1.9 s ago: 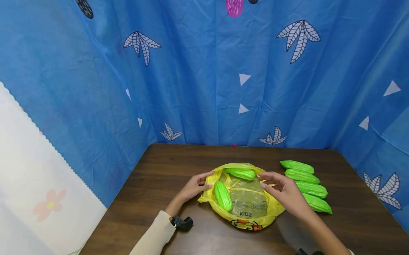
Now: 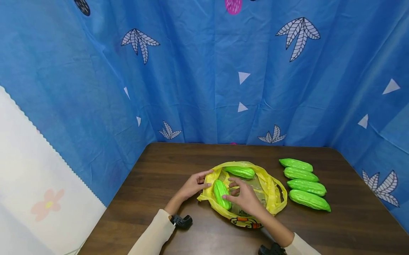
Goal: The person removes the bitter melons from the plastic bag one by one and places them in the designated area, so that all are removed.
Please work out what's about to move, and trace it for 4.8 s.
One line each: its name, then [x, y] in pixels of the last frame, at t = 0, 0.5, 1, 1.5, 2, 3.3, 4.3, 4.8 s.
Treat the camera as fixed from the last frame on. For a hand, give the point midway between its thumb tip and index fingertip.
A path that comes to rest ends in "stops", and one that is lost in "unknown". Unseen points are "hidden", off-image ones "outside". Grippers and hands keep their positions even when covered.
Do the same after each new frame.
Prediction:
green bitter melon: [221, 194] [221, 194] [221, 194] [222, 194] [223, 194] [229, 188] [236, 178] [238, 177]
right hand: [225, 189] [223, 193] [222, 195] [221, 197] [222, 196] [230, 188] [240, 179] [241, 178]

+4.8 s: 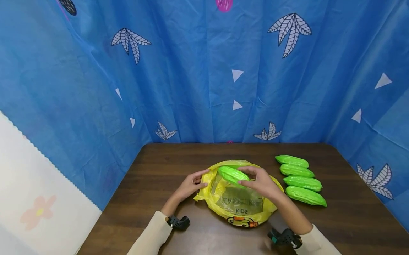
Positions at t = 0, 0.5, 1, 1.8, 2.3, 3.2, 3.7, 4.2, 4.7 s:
green bitter melon: [234, 176] [236, 175] [245, 177] [258, 182] [268, 185] [282, 193] [291, 199] [298, 204] [301, 208]
right hand: [237, 177] [241, 176] [250, 177] [267, 182] [275, 185] [293, 194] [302, 200] [310, 204] [314, 208]

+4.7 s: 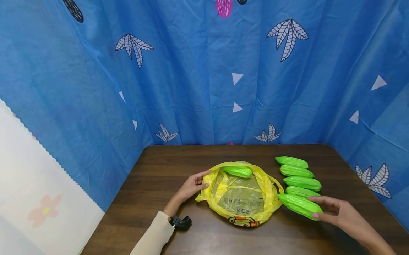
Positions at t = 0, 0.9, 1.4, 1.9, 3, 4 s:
green bitter melon: [301, 207] [305, 210] [307, 209] [306, 208] [305, 207] [292, 202]
right hand: [314, 207] [319, 211] [320, 211] [321, 210] [321, 209] [302, 188]

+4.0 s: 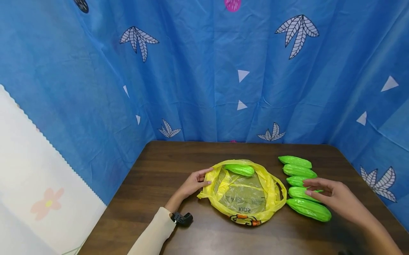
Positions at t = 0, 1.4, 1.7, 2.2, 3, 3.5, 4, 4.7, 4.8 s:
right hand: [306, 189] [252, 173] [248, 173] [244, 173] [243, 170] [245, 168] [244, 169] stops

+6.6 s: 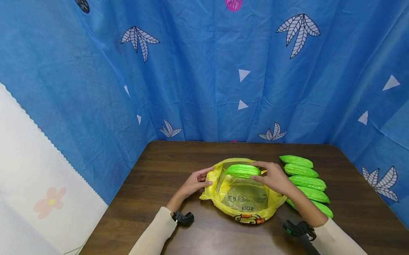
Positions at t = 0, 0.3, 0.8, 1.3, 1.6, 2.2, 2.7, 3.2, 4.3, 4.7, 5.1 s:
green bitter melon: [243, 171] [247, 172] [252, 177] [261, 182] [266, 184] [281, 189] [291, 196] [299, 204] [315, 218] [320, 226] [323, 226]
right hand: [251, 172] [254, 174] [261, 178] [270, 183] [277, 186] [293, 192] [305, 199] [313, 208] [332, 223] [338, 230] [338, 230]

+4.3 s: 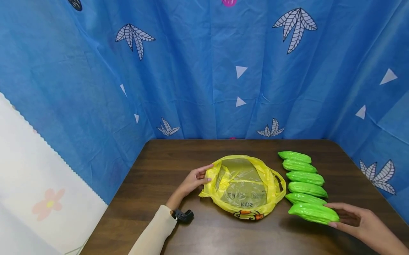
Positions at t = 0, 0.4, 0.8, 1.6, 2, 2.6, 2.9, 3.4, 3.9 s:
green bitter melon: [314, 213] [319, 221] stops
left hand: [212, 174] [212, 174] [212, 174] [212, 174] [212, 174] [212, 174] [212, 173] [207, 167] [198, 159]
right hand: [330, 218] [336, 224] [337, 224] [335, 222] [333, 221] [333, 221] [333, 220] [337, 215] [338, 191]

